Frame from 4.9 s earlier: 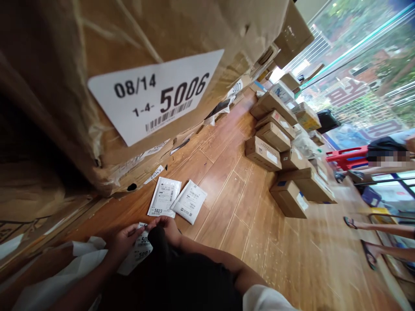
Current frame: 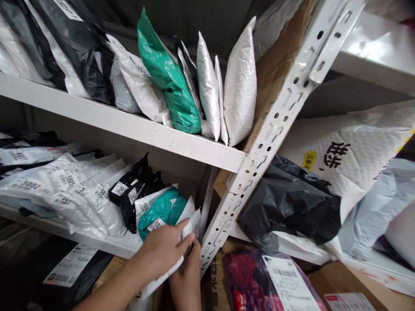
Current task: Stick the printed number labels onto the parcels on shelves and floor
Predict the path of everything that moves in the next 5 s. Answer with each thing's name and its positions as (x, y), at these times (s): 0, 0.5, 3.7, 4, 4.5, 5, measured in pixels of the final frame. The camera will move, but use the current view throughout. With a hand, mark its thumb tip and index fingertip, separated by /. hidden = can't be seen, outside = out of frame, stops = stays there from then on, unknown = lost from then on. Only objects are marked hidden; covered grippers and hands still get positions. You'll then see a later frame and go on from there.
short strip of number labels: (159, 276) (132, 259) (131, 214) (78, 240) (84, 276) (83, 273)
flat white mailer (5023): hidden (177, 225) (181, 200) (175, 211) (173, 214) (167, 215)
flat white mailer (5024): hidden (191, 222) (191, 202) (185, 213) (182, 209) (179, 209)
teal plastic parcel: (162, 213) (157, 224) (152, 212) (153, 220) (147, 219) (147, 219)
small dark plastic parcel: hidden hidden (199, 224) (193, 223) (194, 223) (188, 220)
bunch of black plastic parcels: (134, 190) (134, 190) (134, 190) (134, 190) (143, 176) (146, 174)
left hand: (189, 231)/(186, 216) (175, 201)/(161, 193) (201, 223)/(195, 218) (157, 198)/(144, 182) (148, 188)/(145, 179) (149, 183)/(143, 173)

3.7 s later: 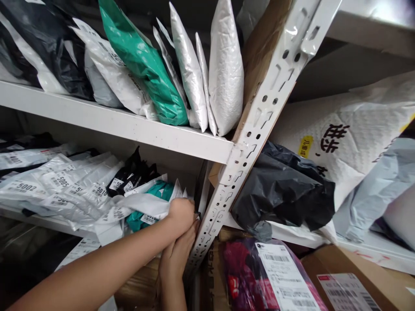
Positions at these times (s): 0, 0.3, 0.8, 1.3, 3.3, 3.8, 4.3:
short strip of number labels: (126, 210) (75, 237) (88, 268) (85, 265) outside outside hidden
flat white mailer (5023): (176, 194) (171, 205) (169, 207) (164, 208) (163, 215) stops
flat white mailer (5024): (185, 195) (180, 206) (178, 203) (174, 203) (175, 218) stops
small dark plastic parcel: (196, 216) (190, 215) (191, 215) (186, 212) (188, 226) stops
bunch of black plastic parcels: (132, 177) (132, 177) (135, 173) (139, 170) (126, 181) stops
left hand: (197, 215)/(191, 210) (152, 193)/(138, 178) (144, 184)/(142, 175) (144, 179)/(138, 170) outside unknown
right hand: (174, 231)/(194, 219) (173, 217)/(193, 213) (170, 206)/(193, 207) (174, 205)/(191, 205) (140, 301)/outside unknown

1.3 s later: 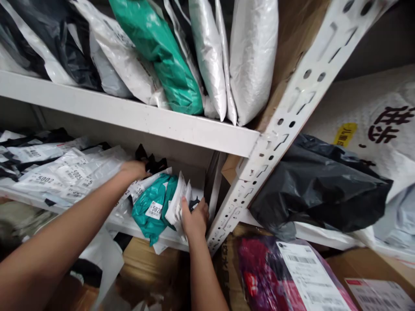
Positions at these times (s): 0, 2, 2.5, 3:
short strip of number labels: (104, 255) outside outside hidden
flat white mailer (5024): (186, 197) (188, 212) stops
small dark plastic parcel: (197, 206) (200, 220) stops
bunch of black plastic parcels: (149, 164) (137, 175) stops
left hand: (154, 173)/(148, 163) outside unknown
right hand: (185, 199)/(203, 200) (156, 288)/(158, 299) unknown

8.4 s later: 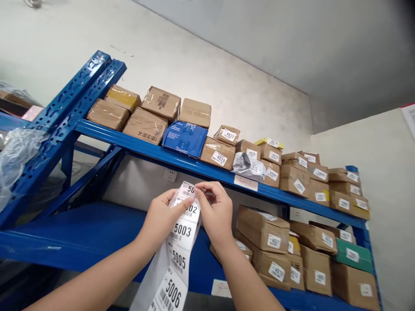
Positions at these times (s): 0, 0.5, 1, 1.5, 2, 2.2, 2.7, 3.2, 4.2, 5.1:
long strip of number labels: (180, 251) (161, 216) (172, 207) (180, 190) (144, 183) (136, 184) (122, 179) (128, 182) (136, 173) (100, 178)
number label 5001: (189, 190) (187, 144) stops
number label 5002: (189, 209) (176, 173) (180, 161) (196, 115) (196, 118) stops
number label 5003: (182, 232) (172, 188) (181, 177) (187, 152) (155, 150) (147, 149) (129, 138) (144, 128) hidden (145, 130)
number label 5005: (178, 261) (167, 205) (176, 189) (187, 163) (157, 164) (152, 163) (137, 153) (146, 144) (141, 121) (165, 108)
number label 5006: (171, 294) (161, 221) (175, 206) (183, 176) (145, 175) (139, 173) (126, 162) (135, 154) (134, 132) (115, 138)
number label 5007: hidden (156, 238) (172, 223) (180, 190) (136, 187) (131, 185) (120, 175) (129, 165) (134, 143) (108, 150)
left hand: (193, 196)/(187, 203) (177, 175)/(174, 184) (183, 164)/(182, 166) (185, 158)/(183, 160) (152, 155)/(153, 163) (147, 153)/(149, 157) (132, 140)/(131, 143) (135, 147)/(134, 148) (136, 130)/(136, 131) (108, 140)/(113, 144)
right hand: (196, 188)/(193, 189) (189, 140)/(191, 133) (183, 163)/(183, 159) (199, 118)/(196, 117) (180, 118)/(183, 116) (149, 143)/(150, 143) (133, 138)/(135, 137) (150, 126)/(148, 123) (141, 115)/(141, 116) (129, 120)/(131, 118)

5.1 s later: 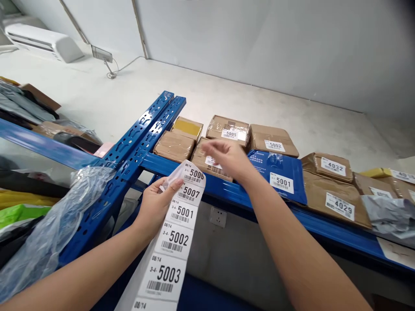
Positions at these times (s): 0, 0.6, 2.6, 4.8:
long strip of number labels: (174, 242) (158, 233) outside hidden
number label 5006: (195, 175) (173, 152) (169, 169) hidden
number label 5007: (189, 194) (172, 166) (169, 160) hidden
left hand: (186, 178)/(183, 182) (168, 167)/(161, 173) (173, 201)/(166, 212) unknown
right hand: (205, 150)/(205, 147) (173, 149)/(175, 152) (182, 178)/(172, 199) unknown

